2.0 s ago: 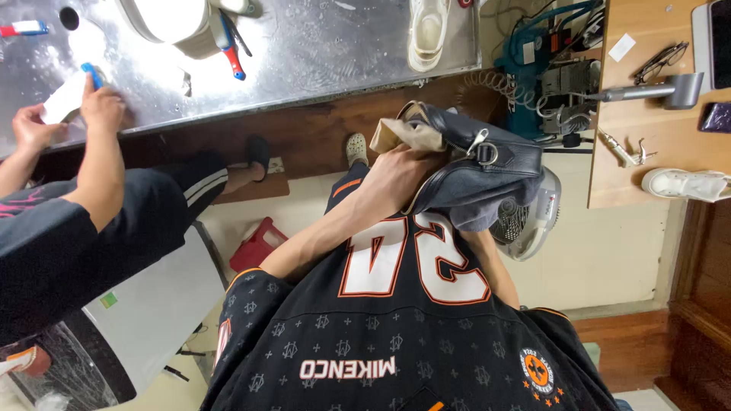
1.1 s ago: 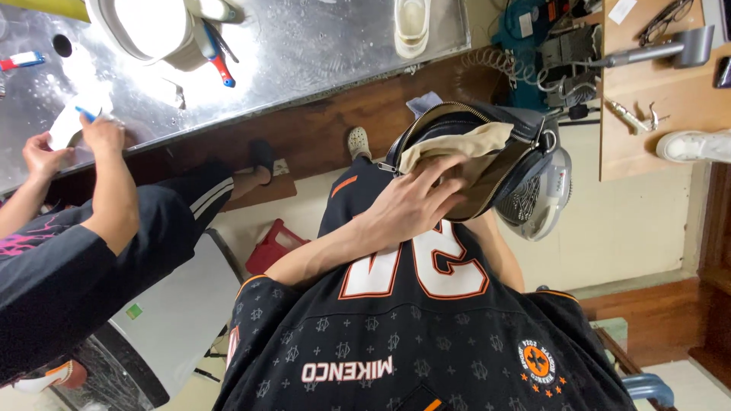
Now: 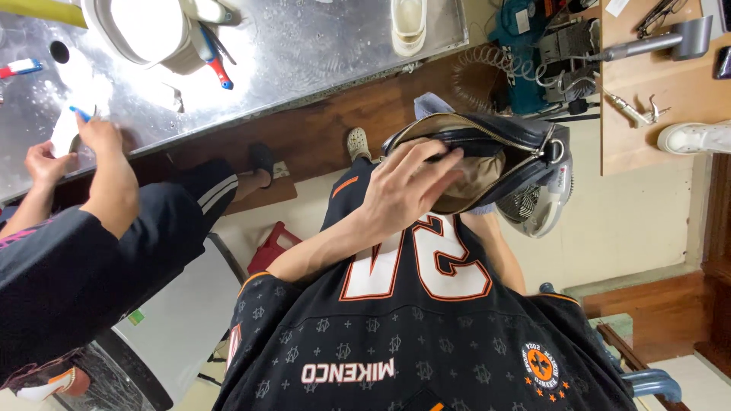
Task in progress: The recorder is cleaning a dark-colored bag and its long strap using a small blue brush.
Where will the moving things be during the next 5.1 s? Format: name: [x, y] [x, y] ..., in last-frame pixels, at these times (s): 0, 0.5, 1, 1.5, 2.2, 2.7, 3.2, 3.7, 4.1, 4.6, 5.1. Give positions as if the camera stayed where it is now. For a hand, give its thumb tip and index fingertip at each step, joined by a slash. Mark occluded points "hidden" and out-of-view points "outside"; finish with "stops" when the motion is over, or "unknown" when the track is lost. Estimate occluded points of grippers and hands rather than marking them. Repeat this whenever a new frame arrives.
dark zippered bag with tan lining: [482, 160] [495, 167] [482, 151] [484, 156] [414, 104] [398, 106] [378, 53] [369, 65] [356, 40] [331, 42] [364, 51]
gray-blue cloth: [432, 106] [449, 101] [405, 132] [420, 125] [518, 152] [671, 107] [634, 92] stops
left hand: [456, 178]/[461, 153] [465, 213]/[458, 150] [446, 192]/[456, 173] [437, 157]/[431, 149] [383, 126]/[380, 118] [363, 117]/[358, 113] [371, 113]/[368, 102] [324, 93]/[320, 84] [313, 90]/[307, 81] [320, 108]/[317, 94] [307, 84]/[302, 73]
right hand: [445, 194]/[445, 175] [426, 159]/[432, 135] [463, 129]/[457, 122] [482, 124]/[471, 117] [530, 122]/[546, 119] [707, 104]/outside [375, 115]/[404, 82] [364, 113]/[352, 93] [345, 104]/[343, 69] [333, 83]/[332, 75] [338, 91]/[341, 72]

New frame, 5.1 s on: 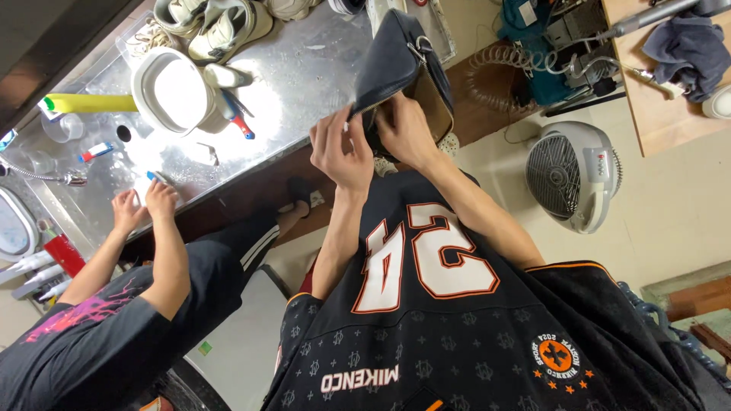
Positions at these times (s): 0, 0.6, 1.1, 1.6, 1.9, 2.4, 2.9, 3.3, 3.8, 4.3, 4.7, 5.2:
dark zippered bag with tan lining: [400, 74] [427, 85] [420, 73] [416, 83] [420, 88] [412, 91] [434, 97] [435, 106] [445, 99] stops
left hand: [353, 114]/[348, 105] [367, 90]/[365, 82] [377, 90]/[375, 82] [393, 105]/[386, 103] [383, 104]/[383, 100] [389, 110]/[383, 104] [389, 78]/[381, 73] [392, 76]/[383, 70] [418, 96]/[415, 86] [429, 97]/[426, 88] [428, 83]/[421, 78] [425, 64]/[420, 62]
right hand: [379, 113]/[379, 96] [398, 135]/[422, 122] [411, 143]/[407, 107] [408, 137]/[407, 126] [396, 122]/[404, 105] [450, 102]/[442, 83] [486, 122]/[449, 60] [491, 135]/[455, 66] [454, 142]/[455, 126] [456, 137]/[455, 105] [462, 141]/[464, 113] [462, 119]/[464, 100]

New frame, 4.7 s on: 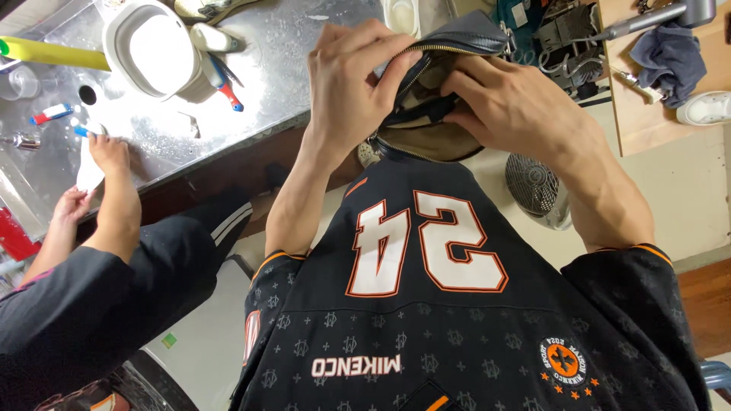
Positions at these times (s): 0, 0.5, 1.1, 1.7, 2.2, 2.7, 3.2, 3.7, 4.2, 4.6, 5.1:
dark zippered bag with tan lining: [440, 80] [436, 78] [427, 64] [442, 85] [458, 81] [449, 97] [433, 103] [434, 103] [406, 86] [416, 103] [471, 97]
left hand: [417, 51]/[410, 46] [414, 34]/[409, 31] [398, 19]/[397, 18] [436, 47]/[433, 42] [452, 42]/[450, 37] [438, 68]/[439, 61] [417, 69]/[414, 62] [417, 90]/[417, 82] [400, 96]/[404, 83] [404, 108]/[406, 104] [455, 109]/[453, 96]
right hand: [447, 121]/[451, 91] [448, 98]/[451, 78] [448, 140]/[445, 100] [439, 116]/[440, 86] [438, 130]/[464, 85] [400, 143]/[391, 116] [395, 152]/[399, 135] [402, 168]/[419, 141] [457, 183]/[461, 175] [463, 184]/[464, 172] [499, 150]/[492, 135]

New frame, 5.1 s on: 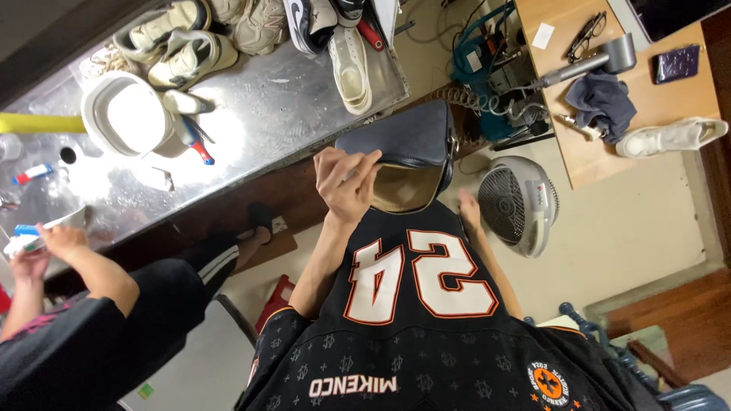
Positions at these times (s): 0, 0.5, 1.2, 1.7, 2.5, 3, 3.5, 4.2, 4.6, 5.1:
dark zippered bag with tan lining: [400, 151] [400, 117] [435, 122] [565, 134] [666, 85] [662, 85] [649, 92] [649, 92] [626, 102] [620, 87]
white sneaker: [670, 138] [670, 138] [670, 138] [670, 138] [670, 138] [670, 138] [680, 130] [710, 110] outside outside
left hand: [382, 165]/[377, 154] [400, 154]/[390, 146] [347, 168]/[336, 150] [370, 165]/[363, 152] [394, 159]/[383, 151] [398, 158]/[388, 151] [399, 163]/[388, 157] [350, 176]/[338, 173] stops
right hand: [455, 186]/[448, 172] [438, 135]/[429, 131] [460, 142]/[458, 135] [571, 166]/[580, 156] [668, 111]/[662, 103] [655, 105]/[641, 133] [644, 140]/[645, 136] [695, 138]/[724, 131] [629, 124]/[631, 127] [630, 103]/[630, 104]

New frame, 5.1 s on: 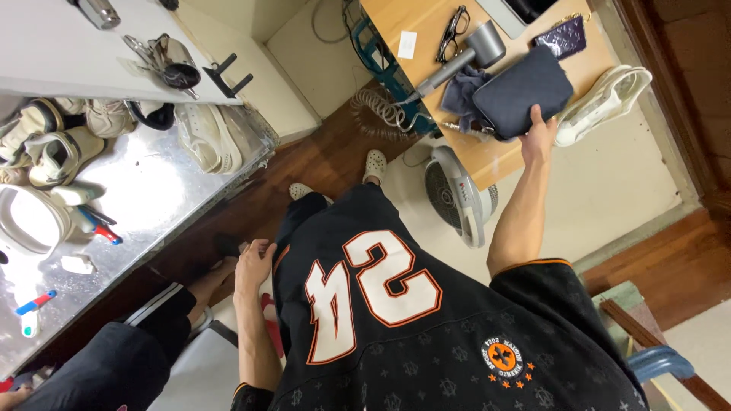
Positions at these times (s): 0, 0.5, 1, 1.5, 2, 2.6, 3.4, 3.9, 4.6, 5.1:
dark zippered bag with tan lining: [522, 92] [540, 119] [523, 88] [504, 105] [500, 136] stops
long dark bag strap: hidden hidden hidden hidden [33, 300] [155, 280] [201, 190] [216, 172] [200, 166] [218, 213]
left hand: [273, 244]/[265, 241] [287, 258]/[283, 257] [308, 290]/[311, 285] [296, 273]/[298, 272] [187, 280]/[182, 279] [157, 288]/[141, 305] [173, 234]/[138, 222] [172, 202]/[170, 192] [151, 240]/[158, 234] [135, 227]/[135, 221]
right hand: [537, 105]/[541, 102] [548, 167]/[543, 165] [519, 115]/[515, 119] [529, 123]/[521, 129] [471, 174]/[474, 176] [389, 142]/[389, 136] [216, 141]/[224, 157] [211, 178]/[221, 166] [286, 43]/[297, 24] [250, 126]/[236, 104]

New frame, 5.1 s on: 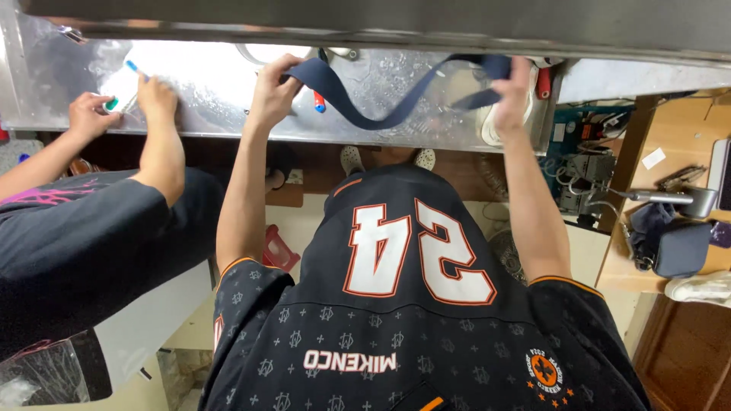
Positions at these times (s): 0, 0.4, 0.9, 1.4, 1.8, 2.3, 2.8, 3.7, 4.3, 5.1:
long dark bag strap: [388, 121] [377, 99] [376, 89] [385, 107] [388, 62] [395, 52] [402, 35] [384, 68] [373, 70] [344, 88]
blue brush with red handle: [319, 99] [319, 99] [315, 67] [311, 70] [310, 61] [308, 3] outside [410, 39] [426, 53] [367, 67]
left hand: [305, 71]/[309, 65] [296, 94]/[297, 66] [329, 94]/[314, 107] [323, 98]/[311, 90] [327, 81]/[317, 76] [335, 94]/[321, 82] [295, 92]/[280, 86] [325, 97]/[291, 93] [290, 95]/[280, 91] [229, 128]/[224, 124]
right hand: [497, 81]/[498, 55] [460, 115]/[455, 105] [416, 115]/[439, 130] [426, 128]/[449, 113] [423, 82]/[438, 77] [322, 30]/[327, 22] [297, 1]/outside [425, 54]/[424, 63] [442, 66]/[437, 76] [391, 75]/[397, 83]

